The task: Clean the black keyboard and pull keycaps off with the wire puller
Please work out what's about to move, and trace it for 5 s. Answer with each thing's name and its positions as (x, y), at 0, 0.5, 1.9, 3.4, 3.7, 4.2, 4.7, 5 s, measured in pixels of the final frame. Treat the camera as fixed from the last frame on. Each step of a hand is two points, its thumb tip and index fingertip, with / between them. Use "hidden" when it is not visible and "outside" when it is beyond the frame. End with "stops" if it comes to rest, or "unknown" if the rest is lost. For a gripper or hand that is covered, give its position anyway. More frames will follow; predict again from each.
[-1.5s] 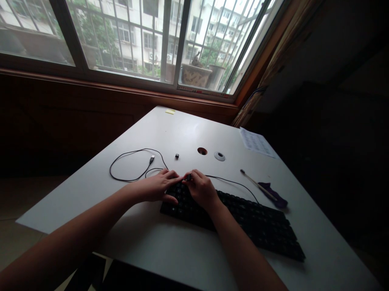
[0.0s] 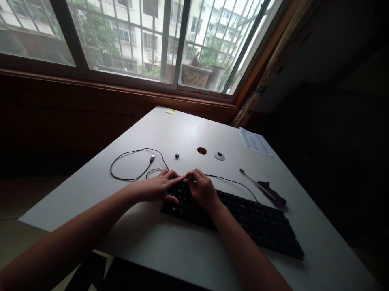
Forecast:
wire keycap puller with black handle: (191, 176) (197, 171) (206, 177) (209, 176) (210, 175) (217, 168) (220, 168) (221, 168)
black keycap: (184, 182) (185, 179) (186, 174) (187, 177) (187, 176) (176, 161) stops
left hand: (177, 204)/(188, 177) (177, 201)/(188, 178) (187, 176)/(187, 174) (186, 181)/(187, 178) (185, 179)/(187, 175) (177, 163)/(179, 156) (176, 163)/(178, 159) (178, 163)/(175, 163)
right hand: (189, 179)/(187, 178) (189, 178)/(190, 176) (194, 176)/(192, 173) (198, 178)/(197, 176) (200, 177)/(198, 175) (210, 166)/(210, 165) (213, 164)/(212, 164) (213, 164)/(213, 164)

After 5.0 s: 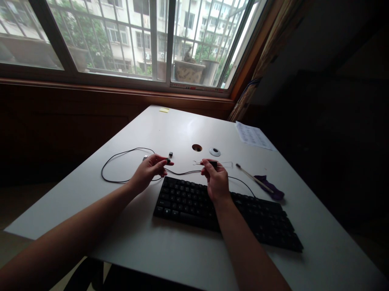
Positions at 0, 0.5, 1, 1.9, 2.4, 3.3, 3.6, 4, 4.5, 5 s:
wire keycap puller with black handle: (213, 164) (216, 163) (244, 168) (246, 180) (243, 181) (243, 182) (244, 182) (244, 182) (238, 180) (197, 170)
black keycap: (168, 162) (167, 161) (166, 158) (176, 155) (177, 152) (171, 154) stops
left hand: (168, 162)/(166, 162) (167, 162)/(167, 160) (165, 159)/(163, 157) (178, 156)/(177, 153) (177, 155)/(178, 154) (173, 157)/(174, 155) (174, 157)/(174, 154) (172, 150)/(173, 149) (168, 164)/(169, 166) (185, 182)/(185, 180)
right hand: (205, 161)/(205, 160) (208, 160)/(208, 160) (233, 166)/(234, 165) (235, 178)/(235, 177) (234, 178)/(233, 178) (234, 179)/(233, 179) (233, 178)/(233, 179) (234, 179)/(233, 178) (228, 178)/(227, 178) (188, 176)/(189, 171)

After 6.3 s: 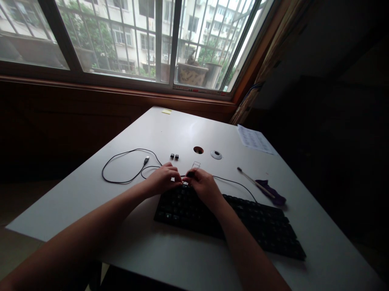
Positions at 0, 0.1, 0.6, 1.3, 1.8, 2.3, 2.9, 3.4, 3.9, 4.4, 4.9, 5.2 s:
right hand: (184, 178)/(188, 179) (184, 178)/(187, 180) (184, 181)/(185, 182) (184, 181)/(185, 184) (184, 181)/(186, 182) (183, 181)/(183, 183) (184, 181)/(185, 182) (187, 180)/(188, 181) (188, 176)/(189, 178) (191, 172)/(192, 176) (190, 173)/(189, 173) (189, 176)/(188, 175)

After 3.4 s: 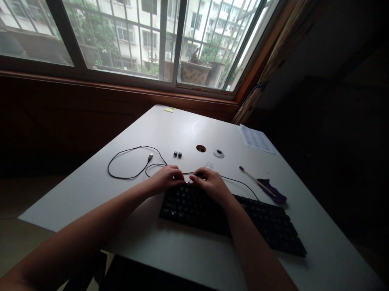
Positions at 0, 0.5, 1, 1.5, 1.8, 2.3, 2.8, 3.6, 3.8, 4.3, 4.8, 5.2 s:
wire keycap puller with black handle: (200, 175) (199, 172) (201, 171) (199, 171) (198, 175) (195, 173) (197, 171) (203, 175) (204, 174) (206, 169) (195, 165) (201, 170)
left hand: (184, 183)/(183, 183) (186, 185)/(187, 183) (187, 185)/(188, 180) (187, 185)/(187, 183) (186, 185)/(186, 183) (186, 185)/(186, 183) (186, 184)/(186, 182) (186, 185)/(186, 182) (186, 185)/(186, 183) (190, 180)/(189, 181) (183, 169)/(182, 174) (185, 168)/(185, 172)
right hand: (191, 177)/(192, 179) (192, 174)/(192, 175) (194, 170)/(196, 174) (193, 171)/(193, 171) (193, 173)/(191, 173) (191, 172)/(191, 174) (192, 169)/(192, 172) (194, 177)/(196, 176) (198, 174)/(197, 175) (199, 169)/(201, 169) (206, 171)/(209, 165) (198, 174)/(198, 175)

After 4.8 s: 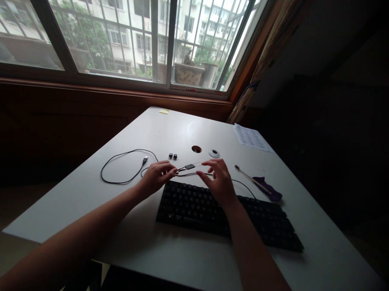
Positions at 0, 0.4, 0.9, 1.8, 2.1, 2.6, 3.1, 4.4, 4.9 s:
wire keycap puller with black handle: (190, 167) (195, 171) (195, 172) (190, 179) (191, 177) (193, 176) (198, 172) (200, 175) (199, 175)
left hand: (177, 171)/(177, 176) (178, 170)/(179, 174) (179, 183)/(178, 184) (178, 185)/(179, 186) (180, 195)/(179, 187) (184, 187)/(185, 186) (184, 186)/(184, 180) (187, 181)/(187, 178) (189, 181)/(185, 180)
right hand: (200, 171)/(203, 166) (193, 175)/(192, 176) (191, 175)/(191, 176) (185, 183)/(183, 184) (186, 181)/(184, 183) (189, 179)/(187, 180) (189, 176)/(191, 176) (192, 178)/(190, 179) (191, 178)/(187, 180)

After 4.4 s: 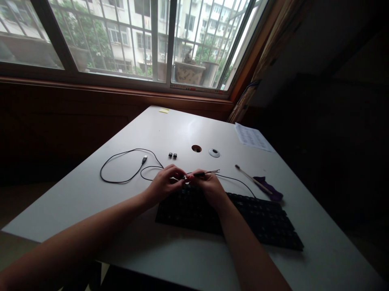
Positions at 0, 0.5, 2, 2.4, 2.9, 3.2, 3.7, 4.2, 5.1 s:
black keycap: (184, 179) (183, 179) (184, 180) (182, 181) (182, 183) (182, 186) (183, 186) (183, 186) (180, 171)
left hand: (187, 181)/(186, 178) (188, 181)/(185, 180) (181, 185)/(187, 179) (181, 182)/(186, 180) (180, 186)/(185, 180) (179, 186)/(184, 184) (181, 186)/(185, 185) (180, 186)/(183, 185) (180, 174)/(180, 167)
right hand: (191, 178)/(190, 178) (190, 177)/(187, 180) (194, 175)/(194, 175) (195, 177)/(194, 176) (195, 177)/(194, 176) (194, 179)/(192, 179) (195, 179)/(193, 179) (193, 183)/(190, 181) (194, 172)/(191, 170)

